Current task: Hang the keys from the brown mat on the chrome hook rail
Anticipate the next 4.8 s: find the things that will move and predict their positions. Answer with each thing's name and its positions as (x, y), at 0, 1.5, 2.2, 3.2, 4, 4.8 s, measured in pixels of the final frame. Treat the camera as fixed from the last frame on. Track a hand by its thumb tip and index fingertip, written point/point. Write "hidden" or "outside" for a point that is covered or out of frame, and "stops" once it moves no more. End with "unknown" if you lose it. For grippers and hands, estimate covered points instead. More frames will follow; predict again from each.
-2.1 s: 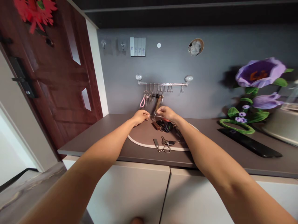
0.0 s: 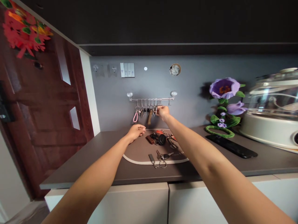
key bunch with brown leather fob: (152, 139) (152, 139) (151, 134) (142, 123) (144, 125) (151, 123)
left hand: (145, 129)/(146, 129) (147, 139)/(152, 136) (147, 134)/(147, 134) (135, 114)/(137, 116) (135, 114)/(139, 115) (143, 121)/(142, 121)
right hand: (157, 108)/(157, 108) (156, 123)/(155, 122) (153, 126)/(153, 126) (149, 126)/(149, 125) (148, 127)/(149, 127) (155, 118)/(155, 119)

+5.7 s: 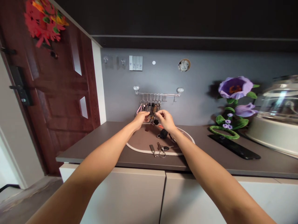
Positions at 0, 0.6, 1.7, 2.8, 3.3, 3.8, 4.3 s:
key bunch with brown leather fob: (153, 118) (154, 121) (163, 110) stops
left hand: (150, 112)/(150, 115) (152, 121)/(152, 123) (152, 119)/(153, 121) (154, 121)/(154, 121) (156, 136)/(156, 134) (158, 145)/(161, 144) (158, 142)/(157, 143)
right hand: (156, 113)/(157, 115) (157, 111)/(157, 114) (166, 98)/(166, 100) (166, 107)/(166, 105) (165, 122)/(163, 122) (165, 129)/(163, 130) (164, 130)/(163, 131)

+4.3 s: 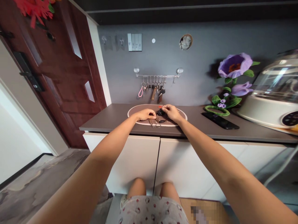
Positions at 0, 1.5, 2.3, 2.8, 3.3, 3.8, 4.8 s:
key ring with grey metal tag: (155, 123) (154, 112) (157, 112) (159, 104) (166, 88) stops
left hand: (156, 118)/(156, 119) (150, 103)/(150, 104) (154, 107)/(154, 107) (154, 102)/(153, 103) (155, 95)/(155, 98) (156, 99)/(156, 103) (157, 101)/(157, 103)
right hand: (162, 108)/(161, 110) (156, 109)/(153, 107) (161, 102)/(160, 105) (162, 94)/(161, 97) (169, 81)/(168, 83) (169, 79)/(167, 82) (168, 87)/(167, 86)

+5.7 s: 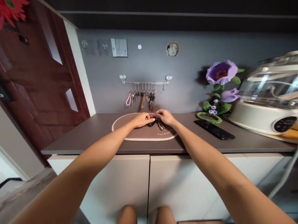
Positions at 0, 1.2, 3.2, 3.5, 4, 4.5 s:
key bunch with black car fob: (155, 122) (148, 111) (152, 113) (155, 113) (155, 104) (156, 97)
left hand: (155, 120)/(150, 122) (143, 104)/(143, 106) (149, 110)/(149, 115) (151, 112)/(149, 118) (147, 109)/(148, 114) (147, 107)/(147, 113)
right hand: (157, 114)/(155, 115) (155, 110)/(153, 109) (157, 104)/(157, 106) (158, 102)/(158, 105) unknown

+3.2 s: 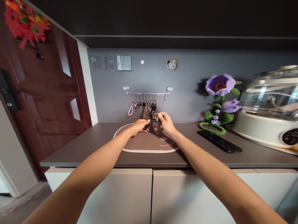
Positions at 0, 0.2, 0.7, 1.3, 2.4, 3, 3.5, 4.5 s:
key bunch with black car fob: (154, 123) (157, 123) (157, 114) (157, 107) stops

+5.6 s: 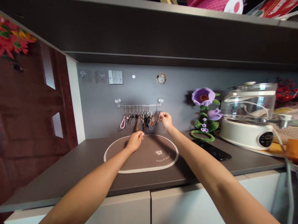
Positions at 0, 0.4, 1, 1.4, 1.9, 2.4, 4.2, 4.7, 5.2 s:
key bunch with black car fob: (149, 120) (149, 120) (149, 120) (149, 120) (149, 120) (149, 120) (146, 120) (144, 109) hidden
keys with pink loop strap: (123, 123) (123, 123) (123, 123) (123, 123) (123, 123) (123, 123) (134, 117) (135, 106) (131, 125)
keys with long tan strap: (138, 123) (138, 123) (138, 123) (138, 123) (138, 123) (138, 123) (140, 124) (141, 114) (136, 131)
left hand: (143, 134)/(144, 138) (143, 134)/(144, 138) (142, 135)/(143, 137) (145, 140)/(139, 128) (135, 151)/(124, 127) (134, 149)/(122, 129) (129, 112)/(134, 113) (133, 106)/(136, 102) (130, 121)/(131, 118)
right hand: (160, 113)/(160, 115) (159, 112)/(159, 112) (160, 116)/(159, 117) (154, 122)/(155, 120) (151, 145)/(158, 125) (150, 145)/(154, 128) (155, 112)/(152, 113) (152, 101)/(151, 102) unknown

